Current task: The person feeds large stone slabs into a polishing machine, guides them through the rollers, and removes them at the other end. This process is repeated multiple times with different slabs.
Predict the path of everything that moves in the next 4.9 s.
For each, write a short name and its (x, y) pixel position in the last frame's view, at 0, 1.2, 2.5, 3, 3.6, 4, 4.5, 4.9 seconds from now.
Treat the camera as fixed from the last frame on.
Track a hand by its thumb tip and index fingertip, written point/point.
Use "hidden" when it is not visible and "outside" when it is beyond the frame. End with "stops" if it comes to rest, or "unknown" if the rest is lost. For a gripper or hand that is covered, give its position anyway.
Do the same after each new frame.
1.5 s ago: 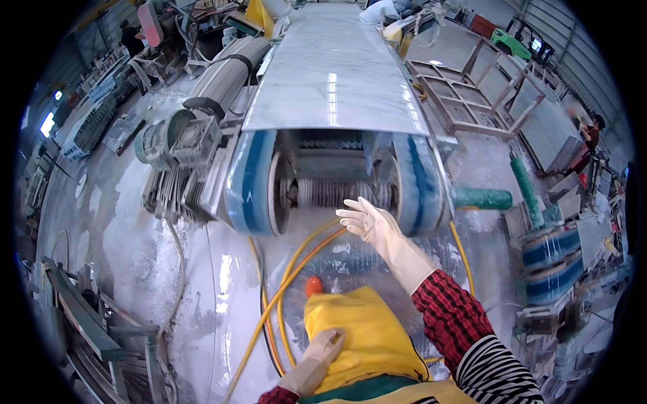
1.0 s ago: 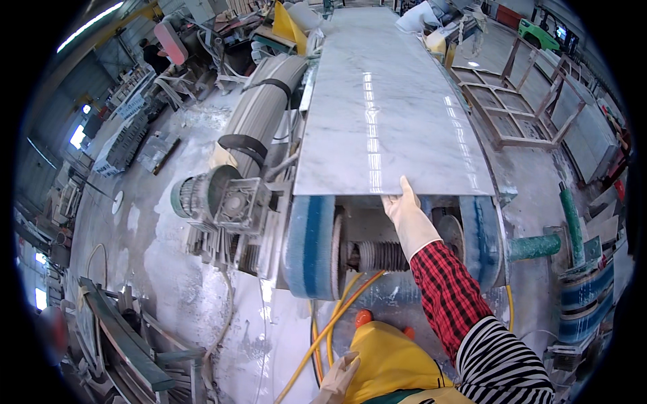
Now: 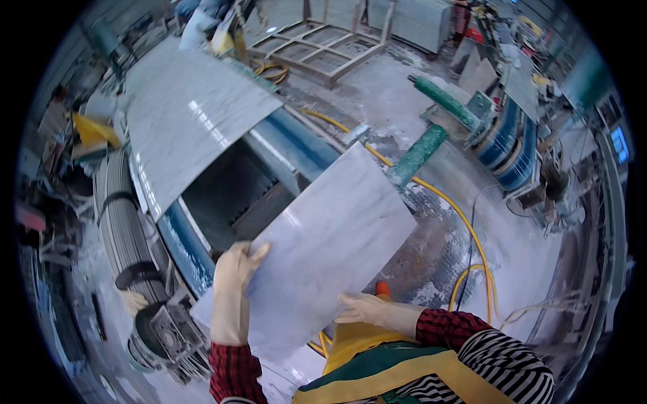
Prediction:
white-grey polished marble slab: (308, 252) (529, 147) (528, 118) (529, 116) (530, 112) (530, 112) (530, 114) (527, 118)
left hand: (268, 248)/(253, 255) (461, 138)/(452, 150) (482, 137)/(478, 144) (474, 150)/(473, 161) (475, 145)/(472, 157) (476, 143)/(473, 156) (477, 144)/(474, 157) (485, 148)/(483, 158)
right hand: (339, 296)/(337, 302) (521, 167)/(513, 168) (513, 185)/(506, 196) (512, 181)/(500, 182) (516, 170)/(504, 170) (514, 174)/(501, 175) (512, 175)/(499, 176) (511, 172)/(500, 181)

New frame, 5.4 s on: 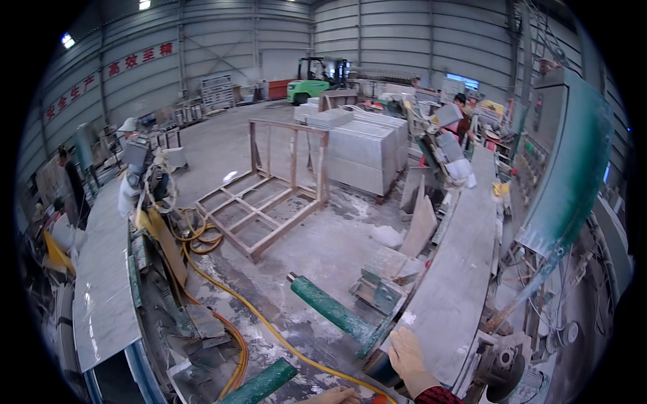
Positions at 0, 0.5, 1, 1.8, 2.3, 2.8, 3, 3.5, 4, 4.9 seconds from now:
left hand: (353, 389)/(357, 396) outside outside outside unknown
right hand: (392, 347)/(394, 336) (398, 340)/(400, 327) (438, 362)/(438, 348) outside outside (164, 382)/(160, 363) (167, 385)/(161, 366) (162, 387)/(157, 371) (165, 389)/(159, 377) (164, 388)/(159, 380)

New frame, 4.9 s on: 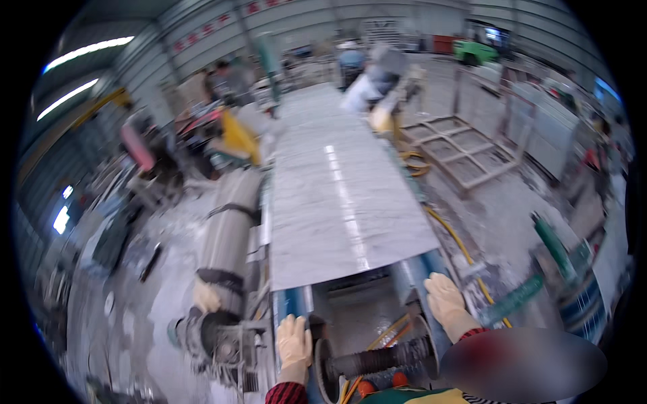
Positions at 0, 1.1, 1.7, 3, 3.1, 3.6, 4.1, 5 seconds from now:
left hand: (307, 333)/(301, 320) (299, 337)/(292, 326) (301, 337)/(296, 328) (307, 345)/(300, 333) (307, 345)/(300, 333) (307, 347)/(300, 335) stops
right hand: (429, 294)/(425, 285) (424, 301)/(421, 289) (426, 302)/(422, 291) (433, 304)/(430, 294) (433, 304)/(430, 295) (434, 306)/(430, 295) stops

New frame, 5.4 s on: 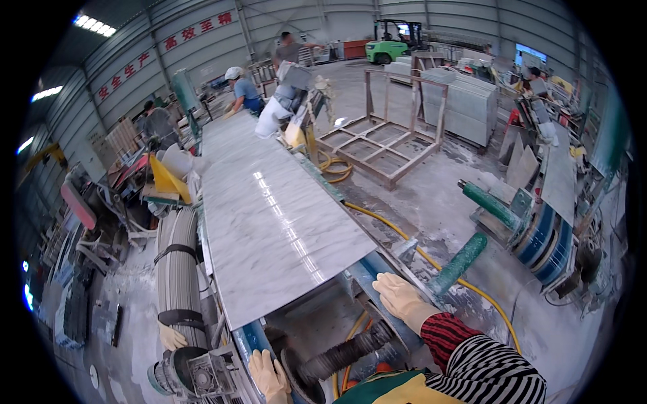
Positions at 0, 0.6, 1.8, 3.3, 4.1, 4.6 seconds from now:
left hand: (276, 363)/(266, 353) (276, 364)/(267, 355) (276, 368)/(267, 359) (280, 373)/(269, 363) (282, 376)/(272, 366) (277, 374)/(268, 365)
right hand: (383, 296)/(378, 287) (384, 297)/(379, 290) (386, 300)/(382, 292) (389, 305)/(384, 297) (391, 308)/(386, 300) (393, 308)/(388, 302)

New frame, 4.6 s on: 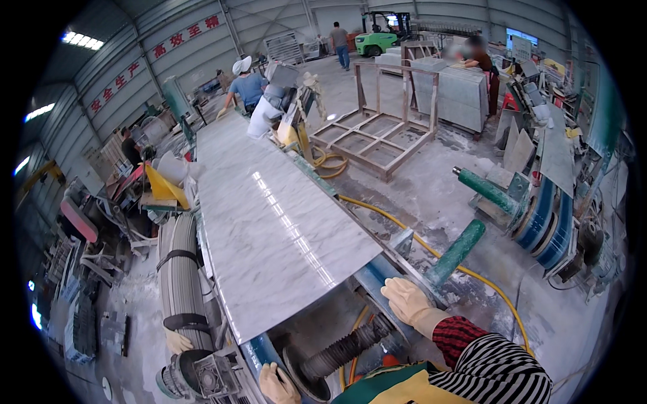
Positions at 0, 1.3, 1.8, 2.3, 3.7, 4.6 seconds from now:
white-grey polished marble slab: (298, 264) (298, 264) (298, 264) (298, 264) (347, 329) (470, 223)
left hand: (283, 370)/(273, 361) (290, 350)/(279, 343) (292, 353)/(281, 346) (295, 354)/(283, 348) (314, 317)/(301, 321) (436, 236)/(431, 244)
right hand: (393, 300)/(388, 294) (283, 180)/(284, 160) (261, 188)/(264, 175) (334, 317)/(335, 324) (369, 370)/(365, 375) (510, 263)/(504, 257)

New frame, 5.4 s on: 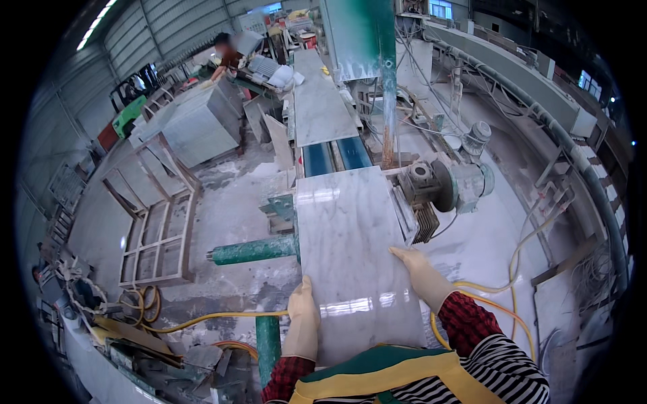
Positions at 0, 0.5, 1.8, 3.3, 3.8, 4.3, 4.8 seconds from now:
white-grey polished marble slab: (355, 252) (344, 212) (337, 176) (345, 188) stops
left hand: (309, 275)/(313, 284) (310, 243)/(315, 250) (316, 265)/(327, 270) (331, 263)/(337, 268) (317, 316)/(323, 316) (347, 367)/(352, 364) outside
right hand: (395, 250)/(394, 249) (395, 233)/(388, 236) (394, 254)/(380, 267) (382, 249)/(379, 261) (324, 238)/(315, 234) (374, 225)/(364, 220) (370, 284)/(363, 277)

